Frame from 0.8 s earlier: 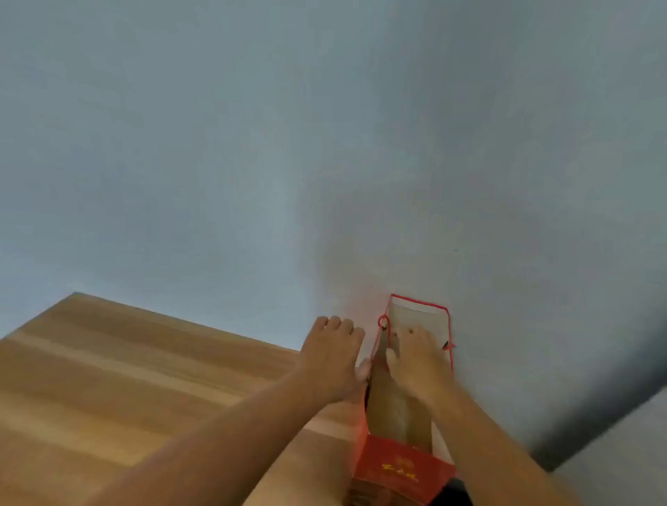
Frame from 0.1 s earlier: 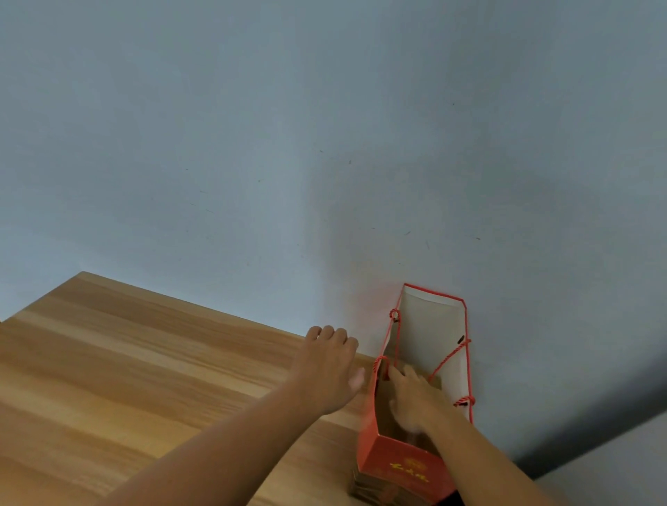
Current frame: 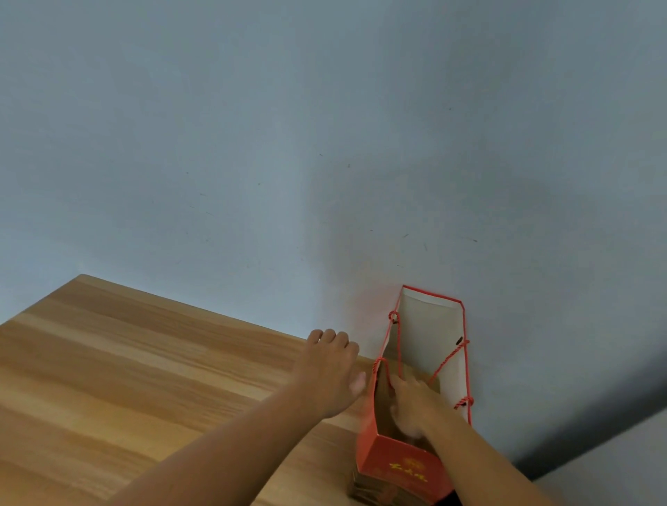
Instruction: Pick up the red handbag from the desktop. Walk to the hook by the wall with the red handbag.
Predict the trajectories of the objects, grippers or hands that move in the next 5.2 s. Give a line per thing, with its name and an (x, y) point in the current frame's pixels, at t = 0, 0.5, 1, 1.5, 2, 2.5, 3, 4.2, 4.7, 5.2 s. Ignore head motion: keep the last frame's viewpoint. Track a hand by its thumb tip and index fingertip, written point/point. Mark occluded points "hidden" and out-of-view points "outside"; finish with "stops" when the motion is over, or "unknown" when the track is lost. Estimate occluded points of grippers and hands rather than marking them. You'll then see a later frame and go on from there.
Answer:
red paper gift bag: (415, 407) (426, 406) (395, 418) (247, 450) outside hidden hidden outside outside outside
left hand: (363, 369)/(348, 349) (445, 331)/(407, 311) (407, 304)/(400, 300) (211, 304)/(218, 296) outside unknown
right hand: (395, 406)/(391, 375) (444, 309)/(440, 300) (426, 322)/(435, 328) (260, 301)/(280, 321) outside unknown

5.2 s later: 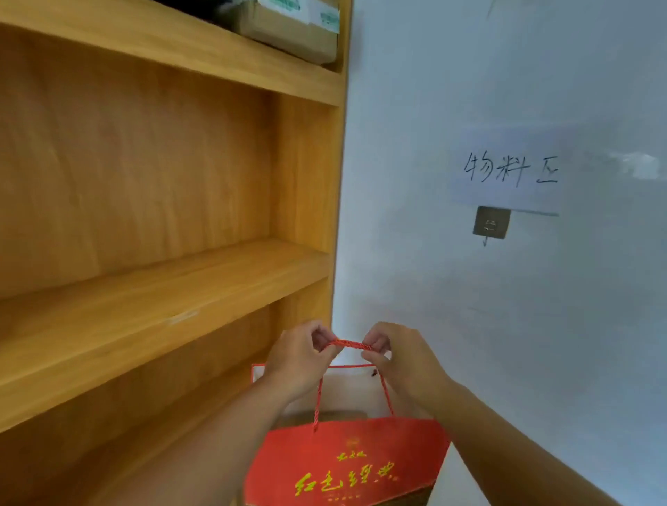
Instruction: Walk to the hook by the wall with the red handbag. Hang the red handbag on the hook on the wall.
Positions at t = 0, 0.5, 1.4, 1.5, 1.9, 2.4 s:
red paper gift bag: (348, 449) (419, 400) (455, 324) (459, 321) (456, 321) (449, 332)
left hand: (341, 344)/(334, 345) (427, 313)/(419, 311) (475, 243)/(470, 242) (478, 239)/(472, 238) (470, 240)/(465, 237) (464, 257)/(456, 259)
right hand: (365, 354)/(366, 351) (448, 326)/(453, 320) (498, 247)/(500, 247) (500, 242)/(502, 243) (493, 242)/(493, 243) (485, 256)/(485, 261)

